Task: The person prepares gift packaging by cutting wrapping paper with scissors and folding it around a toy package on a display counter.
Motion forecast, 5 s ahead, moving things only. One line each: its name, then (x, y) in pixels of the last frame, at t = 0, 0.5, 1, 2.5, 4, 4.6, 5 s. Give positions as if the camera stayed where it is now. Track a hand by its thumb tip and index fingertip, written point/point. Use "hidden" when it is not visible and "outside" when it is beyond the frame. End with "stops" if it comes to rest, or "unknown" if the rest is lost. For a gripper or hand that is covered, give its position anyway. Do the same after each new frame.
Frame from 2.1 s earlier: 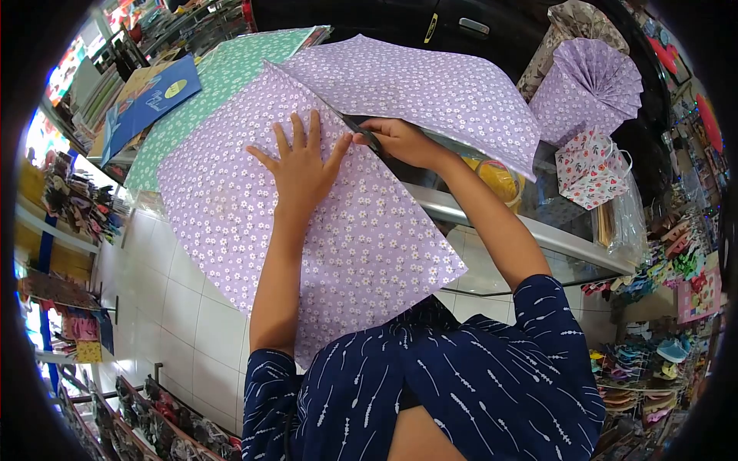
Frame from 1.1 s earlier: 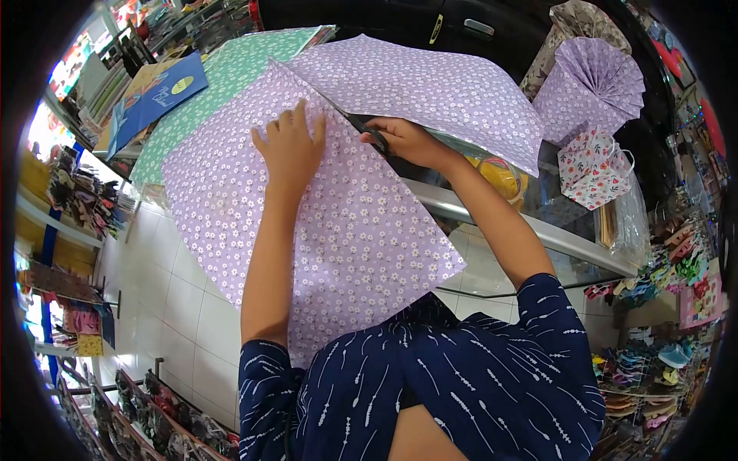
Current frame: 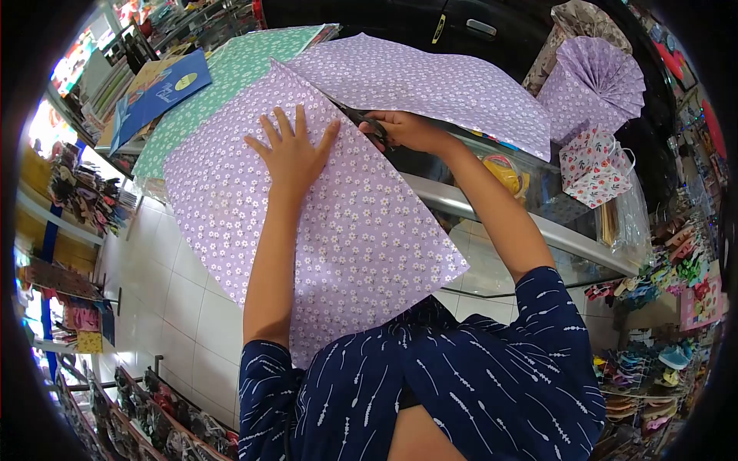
green-handled scissors: (364, 122) (360, 120) (353, 116) (346, 108) (334, 93) (331, 92) (327, 91)
right hand: (358, 125)/(358, 138) (357, 123)/(350, 129) (348, 123)/(349, 131) (338, 109)/(341, 123) (331, 96)/(323, 106) (324, 94)/(326, 105) (321, 91)/(318, 98)

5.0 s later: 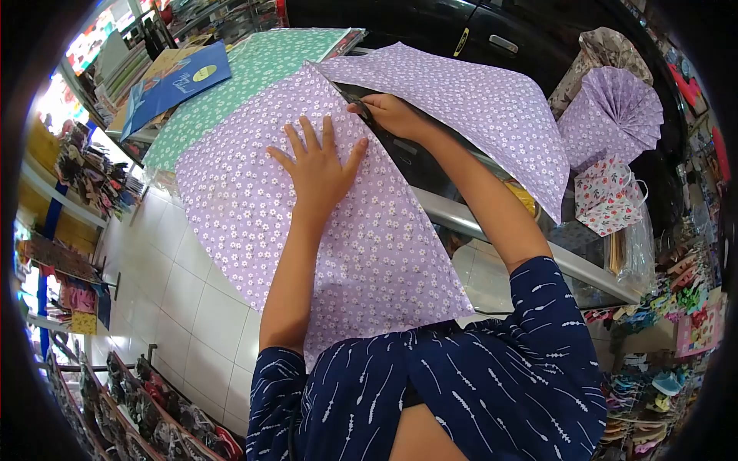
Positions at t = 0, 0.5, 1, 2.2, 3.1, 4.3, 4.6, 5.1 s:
green-handled scissors: (357, 106) (351, 99) (351, 98) (348, 93) hidden (353, 90) (352, 85) (350, 83)
purple floral wrapping paper sheet: hidden (328, 223) (327, 224) hidden (297, 209) (303, 199) stops
purple floral wrapping paper sheet with barcode: (466, 98) (466, 98) (466, 98) (466, 98) (466, 98) (485, 99) stops
right hand: (352, 107)/(347, 113) (347, 104)/(342, 110) (343, 102)/(346, 113) (337, 93)/(348, 109) (348, 102)/(344, 91) (339, 89)/(348, 103) (337, 85)/(345, 101) (336, 81)/(344, 101)

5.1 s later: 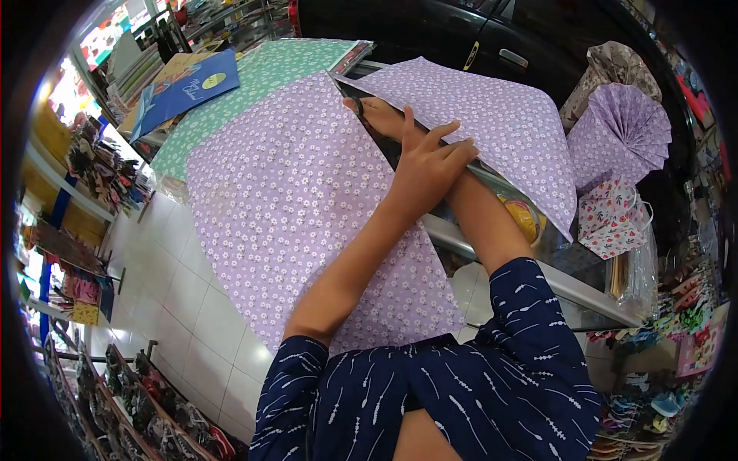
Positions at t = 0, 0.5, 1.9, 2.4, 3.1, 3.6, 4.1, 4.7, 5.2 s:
green-handled scissors: (353, 103) (354, 104) (488, 261) (573, 256) (570, 250) stops
purple floral wrapping paper sheet: (309, 213) (309, 213) (309, 213) (309, 213) (309, 213) (309, 213) (287, 202) (259, 140) (254, 130)
purple floral wrapping paper sheet with barcode: (488, 119) (490, 119) (442, 119) (436, 125) (432, 128) (412, 167) (413, 159) (443, 148) (404, 134)
left hand: (468, 160)/(472, 151) (469, 158)/(473, 149) (335, 75)/(340, 73) (343, 84)/(352, 80) (341, 86)/(344, 70) (334, 90)/(327, 70) (221, 259)/(218, 254) (191, 92)/(185, 85) (225, 84)/(212, 71)
right hand: (340, 100)/(349, 120) (342, 104)/(350, 117) (502, 308)/(501, 280) (572, 279)/(579, 259) (412, 190)/(408, 164) (401, 252)/(386, 221) (398, 251)/(385, 219) (434, 230)/(426, 174) (381, 217)/(365, 161)

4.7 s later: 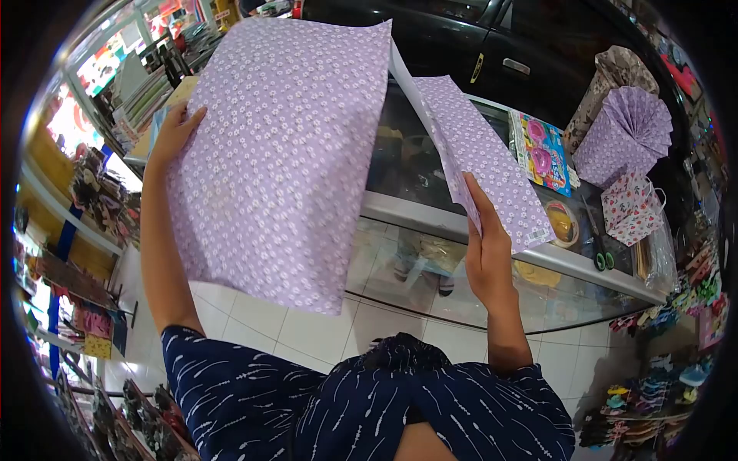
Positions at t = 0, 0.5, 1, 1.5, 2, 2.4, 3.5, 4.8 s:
purple floral wrapping paper sheet: (277, 161) (268, 153) (265, 132) (270, 126) stops
purple floral wrapping paper sheet with barcode: (473, 156) (426, 138) (413, 155) (434, 153) (540, 113) (536, 149) (455, 143) (431, 142)
pink swimming goggles package: (542, 152) (542, 152) (542, 152) (542, 152) (542, 152) (542, 152) (542, 152) (547, 119)
left hand: (203, 112)/(195, 105) (235, 105)/(220, 93) (293, 178)/(280, 148) (302, 165)/(289, 134) (395, 120)/(366, 87) (396, 100)/(379, 96) (477, 200)/(476, 169) (459, 177)/(453, 164)
right hand: (479, 236)/(469, 180) (425, 229)/(407, 172) (394, 241)/(372, 204) (438, 207)/(435, 178) (655, 125)/(636, 112) (639, 149)/(625, 145) (547, 101)/(534, 86) (539, 121)/(525, 107)

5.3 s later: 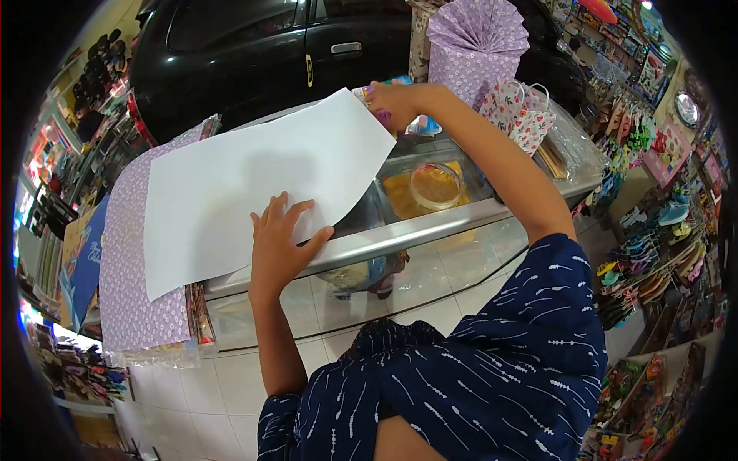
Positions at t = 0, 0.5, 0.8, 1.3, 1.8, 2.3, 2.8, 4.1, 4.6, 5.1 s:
purple floral wrapping paper sheet with barcode: (265, 184) (246, 192) (231, 190) (288, 185) (265, 191) (243, 193) (261, 186) (268, 185) (270, 182) (276, 182)
roll of clear tape: (436, 184) (435, 186) (458, 163) (469, 161) stops
left hand: (330, 232)/(307, 205) (297, 210)/(296, 199) (267, 210)/(270, 207) (339, 238)/(337, 227) (308, 235)/(291, 209) (292, 239)/(279, 211) (298, 232)/(284, 202) (327, 224)/(322, 190) stops
right hand: (385, 126)/(376, 120) (440, 218)/(436, 149) (459, 186)/(467, 133) (413, 194)/(437, 144) (380, 211)/(372, 184) (340, 218)/(324, 183) (345, 221)/(332, 192) unknown

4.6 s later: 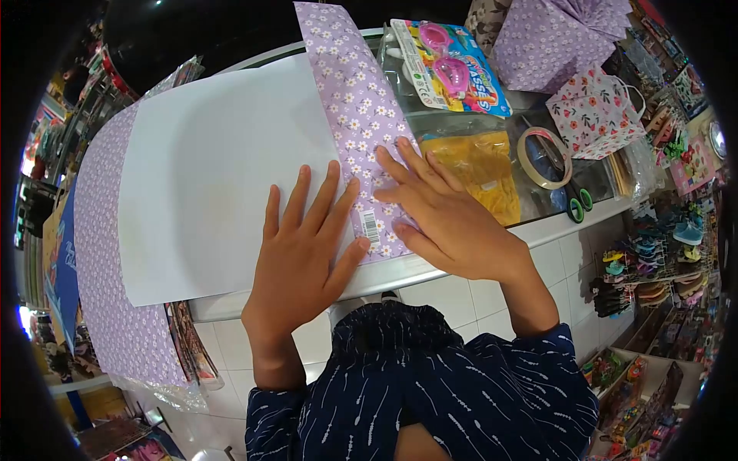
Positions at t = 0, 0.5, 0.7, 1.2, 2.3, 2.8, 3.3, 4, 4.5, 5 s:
purple floral wrapping paper sheet with barcode: (265, 171) (274, 168) (280, 162) (278, 155) (251, 168) (253, 171) stops
pink swimming goggles package: (451, 67) (451, 67) (451, 67) (451, 67) (461, 49) (457, 29) (471, 44) (517, 56) stops
white pop toy in plastic bag: (394, 60) (394, 60) (394, 60) (394, 60) hidden (505, 50) (500, 66) (485, 64) (489, 59) (519, 128)
left hand: (355, 241)/(348, 183) (359, 242)/(347, 181) (363, 240)/(353, 180) (364, 245)/(379, 203) stops
right hand: (401, 225)/(386, 192) (414, 233)/(389, 194) (423, 224)/(400, 187) (425, 214)/(407, 186) (427, 78)/(390, 51) (554, 52)/(548, 14) (516, 83)/(541, 53) (525, 68)/(519, 26) (532, 64)/(518, 2) (555, 170)/(550, 149)

